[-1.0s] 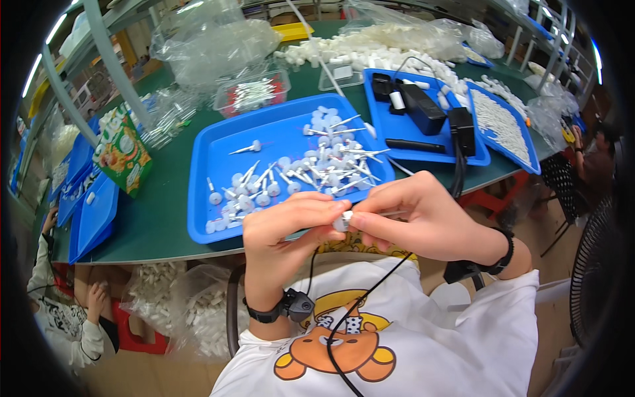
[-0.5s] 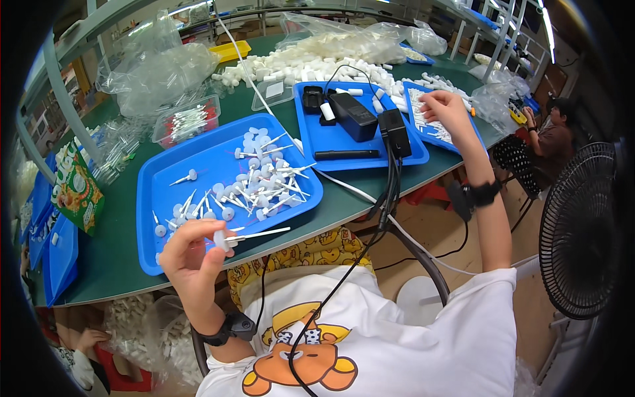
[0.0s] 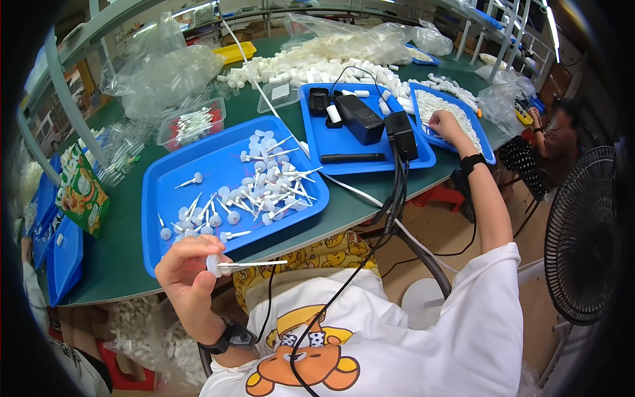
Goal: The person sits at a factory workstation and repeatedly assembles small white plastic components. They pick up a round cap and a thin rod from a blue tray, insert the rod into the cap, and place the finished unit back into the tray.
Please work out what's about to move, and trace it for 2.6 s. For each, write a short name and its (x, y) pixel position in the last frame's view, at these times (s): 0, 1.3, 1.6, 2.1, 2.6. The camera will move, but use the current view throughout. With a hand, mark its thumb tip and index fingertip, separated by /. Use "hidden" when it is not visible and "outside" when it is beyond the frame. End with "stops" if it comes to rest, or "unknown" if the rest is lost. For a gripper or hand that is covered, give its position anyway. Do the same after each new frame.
round white cap with thin rod: (222, 265) (224, 275) (228, 279) (263, 277) (269, 280)
small white plastic sleeve: hidden (325, 238) (303, 259) (296, 272) (290, 272)
left hand: (207, 280)/(212, 246) (223, 291)/(210, 259) (230, 296)/(215, 264) (264, 293)/(257, 275) (279, 293)/(262, 274)
right hand: (430, 126)/(430, 124) (337, 238)/(327, 226) (320, 261)/(308, 250) (304, 279)/(300, 267) (300, 274)/(297, 265)

